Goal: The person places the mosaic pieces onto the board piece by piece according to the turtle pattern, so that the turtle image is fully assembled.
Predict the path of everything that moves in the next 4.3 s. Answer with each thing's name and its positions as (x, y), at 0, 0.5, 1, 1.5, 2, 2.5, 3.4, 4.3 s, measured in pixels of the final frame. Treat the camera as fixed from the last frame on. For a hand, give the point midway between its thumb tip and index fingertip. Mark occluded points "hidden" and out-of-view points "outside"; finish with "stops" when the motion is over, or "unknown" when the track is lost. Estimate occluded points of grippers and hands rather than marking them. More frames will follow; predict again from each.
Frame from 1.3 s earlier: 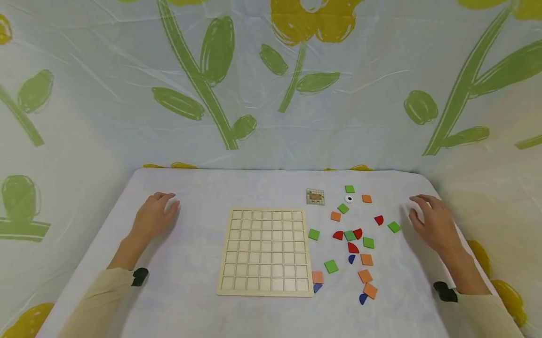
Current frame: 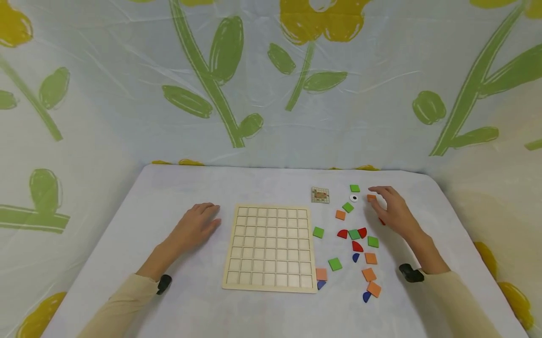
white round eye tile: (354, 198) (354, 198) (355, 198) (356, 199) (356, 200) (355, 199) (331, 199) (298, 201)
left hand: (219, 214) (231, 225) (235, 233) stops
right hand: (372, 197) (361, 196) (354, 200) (352, 202) (355, 201) (358, 197) (335, 198) (300, 201)

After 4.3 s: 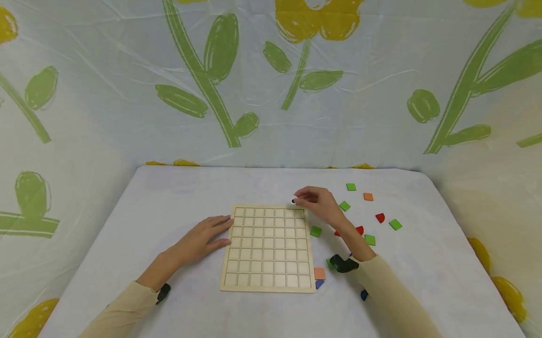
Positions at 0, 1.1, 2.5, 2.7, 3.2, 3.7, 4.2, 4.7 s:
white round eye tile: (295, 201) (257, 213) (238, 221) stops
right hand: (297, 200) (260, 213) (241, 221) (241, 220) (237, 222) (245, 220) (270, 219) (294, 222)

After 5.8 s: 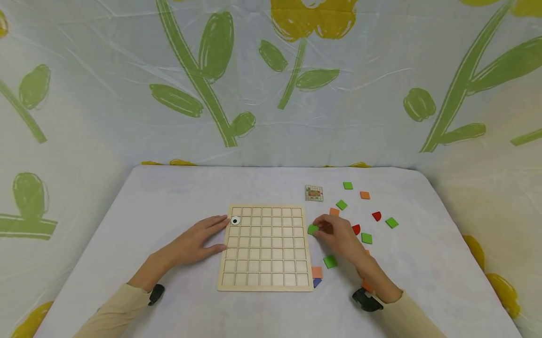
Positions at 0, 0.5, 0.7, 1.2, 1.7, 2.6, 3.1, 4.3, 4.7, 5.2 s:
green square tile: (313, 229) (305, 227) (297, 226) (271, 224) (252, 225) (237, 229) stops
right hand: (315, 232) (308, 226) (298, 226) (272, 223) (253, 224) (239, 227) (234, 228) (275, 221) (304, 222) (331, 228)

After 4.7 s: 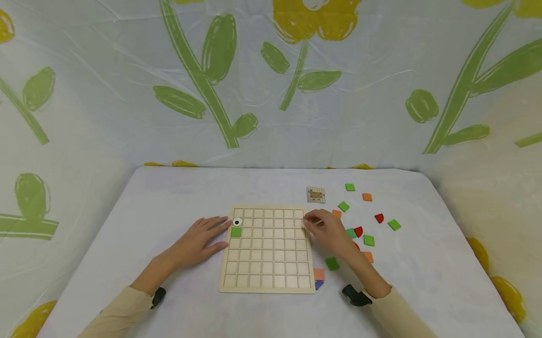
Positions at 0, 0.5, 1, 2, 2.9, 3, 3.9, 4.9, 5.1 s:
red quarter-circle tile: (339, 232) (339, 233) (338, 233) (328, 222) (291, 212) (284, 212) (249, 218) stops
right hand: (305, 223) (333, 229) (340, 235) (330, 226) (292, 214) (287, 213) (251, 219) (247, 221) (246, 221)

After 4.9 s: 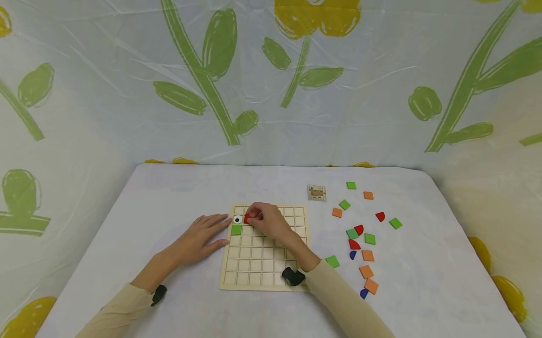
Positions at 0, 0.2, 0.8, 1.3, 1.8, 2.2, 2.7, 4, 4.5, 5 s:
green square tile: (333, 262) (333, 262) (333, 262) (333, 262) (333, 262) (333, 262) (333, 262) (333, 262) (331, 262) (317, 247)
right hand: (248, 219) (247, 219) (247, 219) (250, 219) (268, 225) (285, 228) (311, 236) (335, 266) (335, 263) (321, 248)

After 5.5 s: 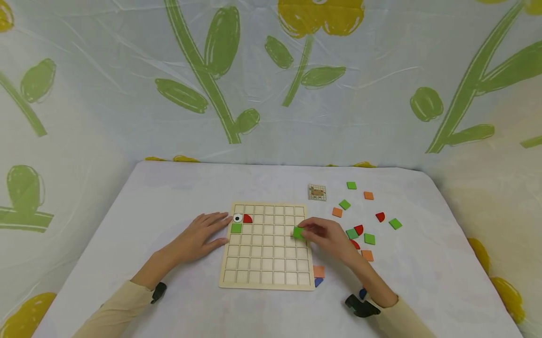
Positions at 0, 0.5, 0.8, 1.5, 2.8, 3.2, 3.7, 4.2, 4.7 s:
green square tile: (298, 233) (278, 226) (267, 225) (249, 226) stops
right hand: (301, 233) (281, 225) (269, 223) (251, 224) (250, 226) (260, 229) (281, 229) (307, 226) (331, 226)

